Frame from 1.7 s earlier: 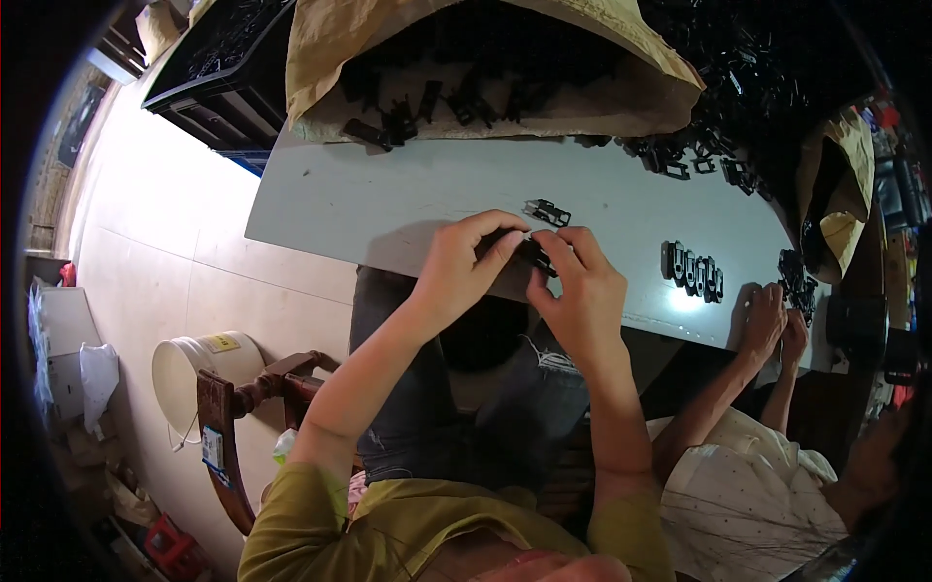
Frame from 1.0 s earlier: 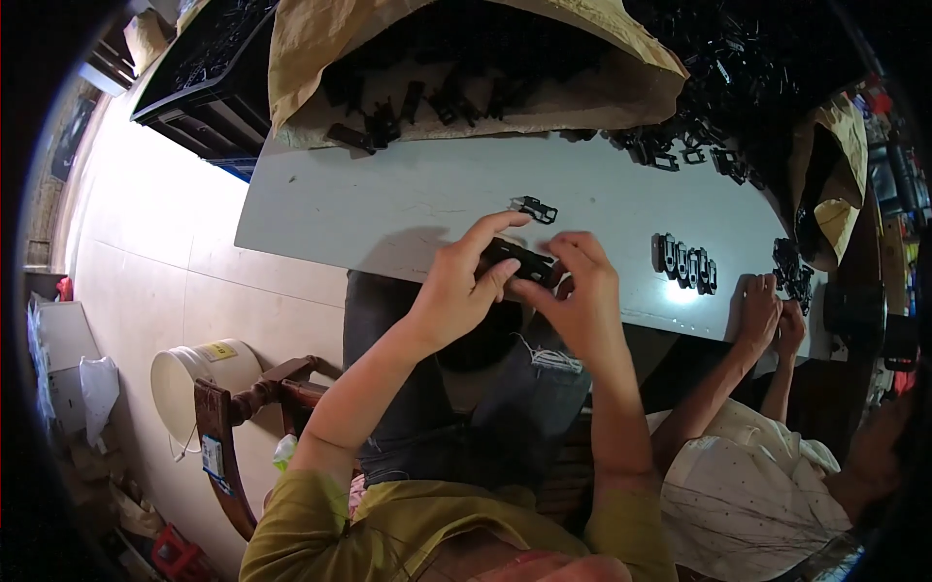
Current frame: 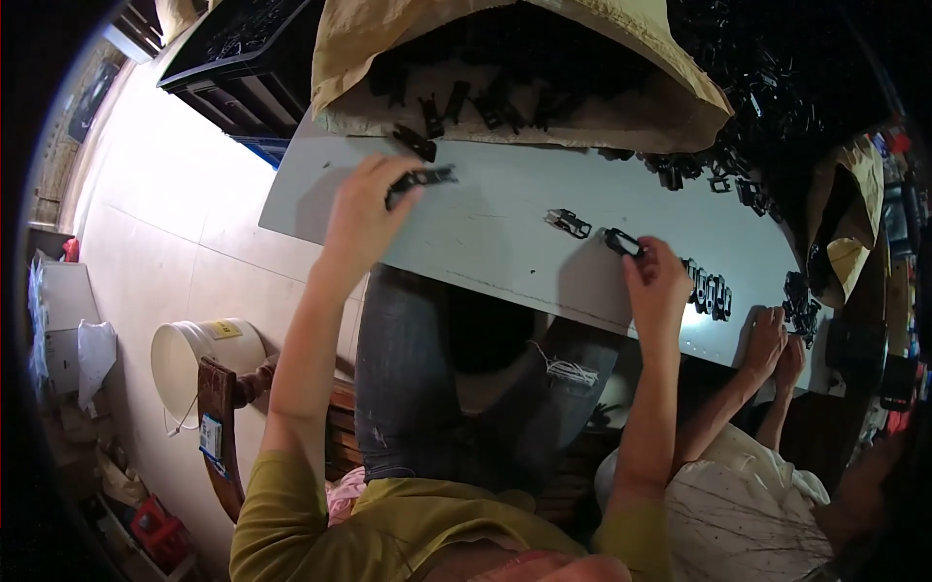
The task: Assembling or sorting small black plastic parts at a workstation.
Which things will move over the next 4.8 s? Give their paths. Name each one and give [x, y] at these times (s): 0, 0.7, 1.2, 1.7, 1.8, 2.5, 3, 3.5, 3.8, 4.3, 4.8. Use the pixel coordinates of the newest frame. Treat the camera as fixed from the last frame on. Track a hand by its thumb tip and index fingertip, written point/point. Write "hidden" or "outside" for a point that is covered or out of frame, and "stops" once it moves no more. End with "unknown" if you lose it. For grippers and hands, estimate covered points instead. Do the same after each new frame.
short black plastic buckle: [623, 243] [570, 231] [541, 249] [548, 270] [554, 289] hidden hidden hidden hidden hidden hidden
long black plastic clip body: [422, 179] [506, 243] [510, 247] [515, 268] [524, 277] [490, 344] hidden hidden hidden hidden hidden
bunch of black plastic buckles: [708, 291] [708, 291] [708, 291] [708, 291] [708, 291] [708, 291] [698, 285] [602, 241] stops
heap of long black plastic parts: [502, 83] [502, 83] [502, 83] [502, 83] [502, 83] [502, 83] [502, 83] [517, 77] [497, 64] [508, 61] [521, 85]
left hand: [413, 189]/[416, 163] [507, 256]/[510, 230] [507, 259]/[525, 228] [520, 278]/[533, 245] [522, 283]/[533, 242] [479, 350]/[495, 316] [470, 307]/[489, 285] [541, 104]/[519, 48] [626, 98]/[625, 34] [602, 97]/[628, 49] [536, 112]/[549, 78]
right hand: [630, 256]/[642, 237] [565, 236]/[574, 212] [550, 263]/[544, 230] [539, 294]/[541, 257] [536, 301]/[546, 264] [519, 387]/[525, 361] [706, 271]/[734, 261] [577, 242]/[605, 199] stops

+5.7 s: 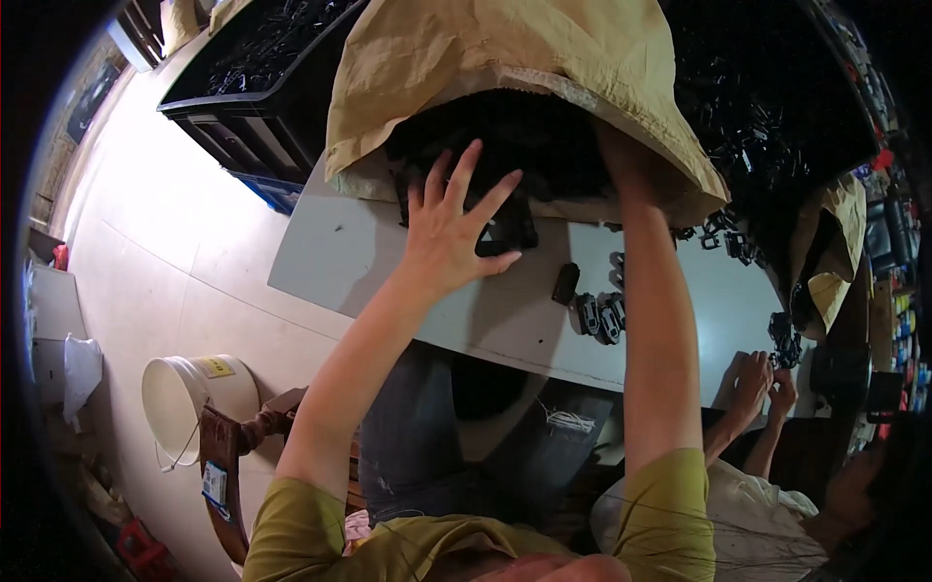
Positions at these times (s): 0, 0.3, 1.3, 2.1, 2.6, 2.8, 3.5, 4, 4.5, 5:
bunch of black plastic buckles: [601, 313] [601, 313] [598, 311] [624, 325] stops
heap of long black plastic parts: [488, 178] [499, 177] [478, 250] stops
long black plastic clip body: hidden hidden hidden [502, 365] [509, 399] [498, 396] hidden hidden hidden hidden
short black plastic buckle: hidden hidden [624, 266] [539, 373] [532, 410] [520, 406] hidden hidden hidden hidden
long black plastic clip body: hidden hidden [440, 324] [440, 324] [440, 324] [440, 324] [460, 326] [493, 373] [504, 387] [481, 376]
short black plastic buckle: hidden hidden hidden [605, 330] [605, 330] [605, 330] [586, 348] [528, 394] [534, 405] hidden
left hand: [505, 253]/[521, 177] [502, 266]/[525, 185] [421, 259]/[421, 224] [496, 376]/[493, 349] [507, 408]/[520, 368] [488, 398]/[497, 375] [455, 336]/[448, 305] [494, 370]/[504, 343] [510, 394]/[512, 358] [404, 336]/[420, 315]
right hand: [582, 103]/[611, 73] [525, 121]/[560, 93] [594, 283]/[606, 266] [538, 383]/[541, 358] [514, 416]/[536, 400] [520, 408]/[539, 396] [581, 346]/[594, 330] [526, 398]/[534, 374] [520, 412]/[533, 386] [545, 328]/[564, 304]

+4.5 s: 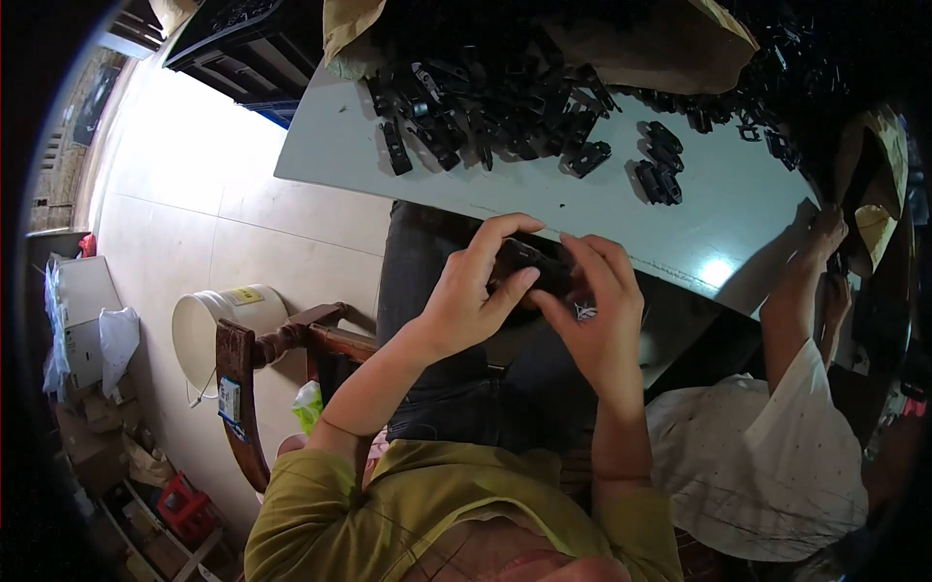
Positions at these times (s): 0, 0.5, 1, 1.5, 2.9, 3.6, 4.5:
long black plastic clip body: [524, 259] [499, 250] hidden hidden hidden hidden hidden
long black plastic clip body: [395, 147] [395, 147] [379, 181] [489, 255] hidden hidden hidden
short black plastic buckle: [588, 159] [588, 159] [616, 198] [529, 260] hidden hidden hidden
long black plastic clip body: hidden hidden hidden hidden [382, 193] [483, 255] hidden
short black plastic buckle: hidden hidden hidden [648, 184] [604, 217] [501, 256] hidden
left hand: [532, 269]/[533, 225] [414, 207]/[429, 181] [394, 195]/[387, 163] [493, 264]/[501, 229] [406, 186]/[393, 173] [495, 258]/[490, 231] [508, 256]/[496, 240]
right hand: [546, 295]/[560, 263] [573, 197]/[593, 172] [616, 200]/[627, 183] [540, 276]/[532, 239] [601, 222]/[611, 205] [522, 272]/[514, 235] [624, 255]/[624, 231]

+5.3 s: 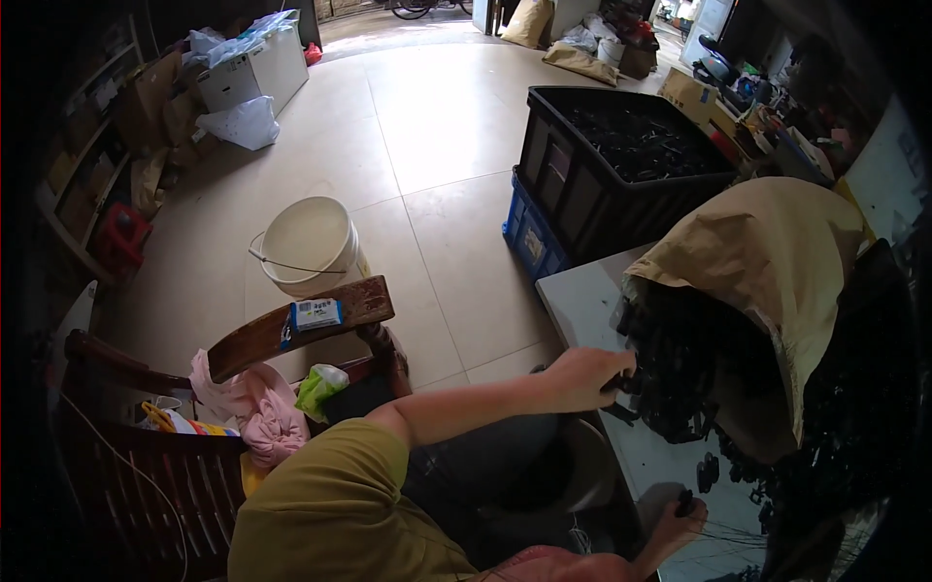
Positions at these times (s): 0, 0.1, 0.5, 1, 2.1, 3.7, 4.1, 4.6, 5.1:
long black plastic clip body: [622, 383] [620, 412] [626, 476] [615, 476] hidden hidden hidden hidden hidden
short black plastic buckle: [684, 503] [680, 502] [631, 499] [614, 493] hidden hidden hidden hidden hidden
long black plastic clip body: [620, 413] [620, 413] [620, 413] [620, 413] [614, 408] [617, 480] hidden hidden hidden
short black plastic buckle: hidden hidden hidden [715, 478] [709, 472] [638, 502] hidden hidden hidden
long black plastic clip body: hidden hidden hidden hidden hidden [640, 389] [638, 397] [639, 437] [634, 459]
short black plastic buckle: hidden hidden hidden [720, 465] [720, 465] [720, 465] [715, 465] [672, 498] [653, 483]
left hand: [609, 393]/[624, 375] [612, 426]/[629, 407] [623, 473]/[631, 465] [604, 475]/[631, 468] [595, 412]/[610, 399] [606, 481]/[623, 470] [624, 397]/[636, 393] [622, 431]/[635, 428] [639, 455]/[641, 452]
right hand: [679, 507]/[694, 499] [667, 503]/[684, 494] [617, 495]/[636, 481] [596, 493]/[621, 482] [686, 486]/[699, 481] [595, 497]/[608, 490] [700, 468]/[718, 457] [663, 501]/[682, 492] [628, 489]/[652, 475]

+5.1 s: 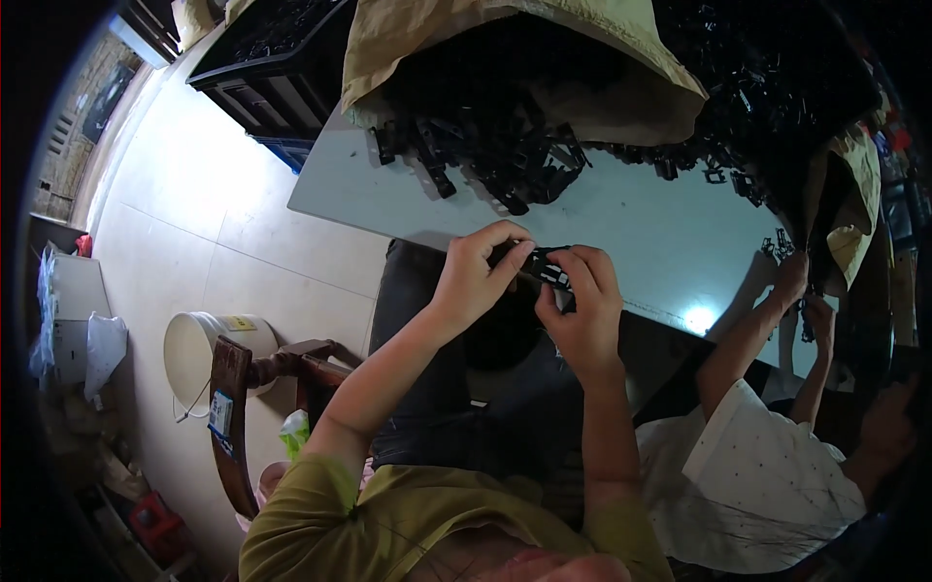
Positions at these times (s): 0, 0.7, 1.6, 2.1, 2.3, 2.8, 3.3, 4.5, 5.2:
long black plastic clip body: [524, 258] [536, 279] hidden hidden hidden hidden hidden hidden hidden
short black plastic buckle: [555, 272] [567, 296] hidden hidden hidden hidden hidden hidden hidden
handful of black plastic buckle frames: hidden hidden hidden hidden hidden hidden hidden [710, 192] [653, 169]
left hand: [528, 247]/[529, 242] [535, 291]/[545, 249] [533, 247]/[538, 246] [514, 267]/[522, 265] [509, 277]/[516, 273] [491, 290]/[495, 282] [456, 318]/[456, 311] [537, 256]/[540, 253] [532, 262]/[538, 256]
right hand: [553, 288]/[558, 256] [550, 316]/[556, 287] [727, 181]/[746, 178] [772, 202]/[790, 211] [776, 202]/[794, 210] [807, 231]/[818, 255] [801, 250]/[816, 269] [684, 208]/[695, 199] [683, 176]/[680, 167]

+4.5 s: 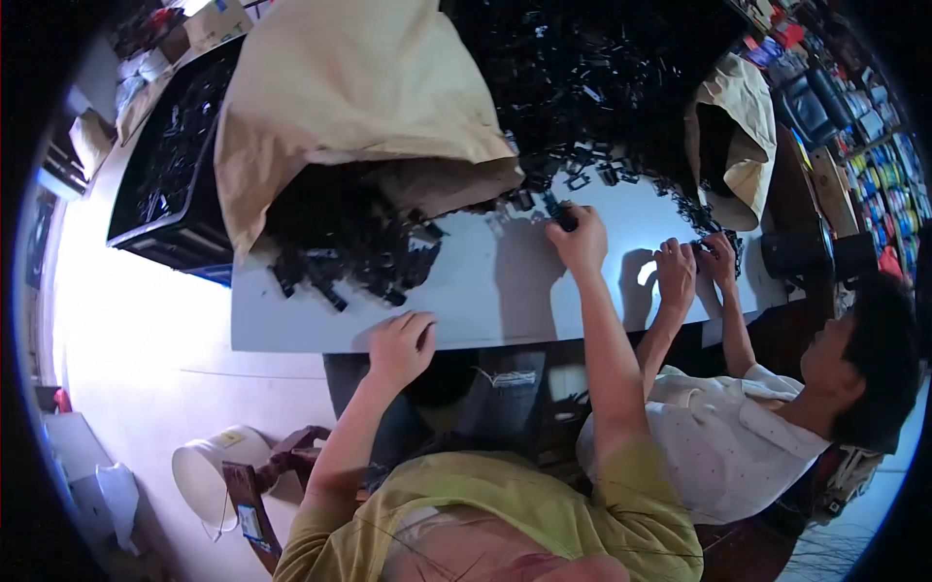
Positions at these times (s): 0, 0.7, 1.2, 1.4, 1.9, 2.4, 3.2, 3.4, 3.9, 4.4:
handful of black plastic buckle frames: [561, 214] [476, 247] stops
flat black plastic piece: hidden hidden [489, 279] [491, 282] [493, 315] stops
short black plastic buckle: hidden hidden hidden hidden hidden hidden hidden hidden [549, 302] [514, 308]
left hand: [430, 325]/[431, 321] [428, 331]/[430, 325] [461, 327]/[466, 320] [465, 308]/[469, 297] [475, 301]/[475, 278] [473, 299]/[471, 277] [455, 323]/[457, 304] [454, 326]/[456, 306] [452, 328]/[456, 305] [412, 351]/[418, 332]
right hand: [553, 223]/[563, 208] [530, 211]/[533, 193] [549, 270]/[551, 252] [509, 290]/[509, 273] [508, 319]/[507, 305] [546, 276]/[543, 261] [548, 226]/[540, 201] [556, 241]/[543, 228] [539, 306]/[548, 288] [508, 326]/[510, 305]

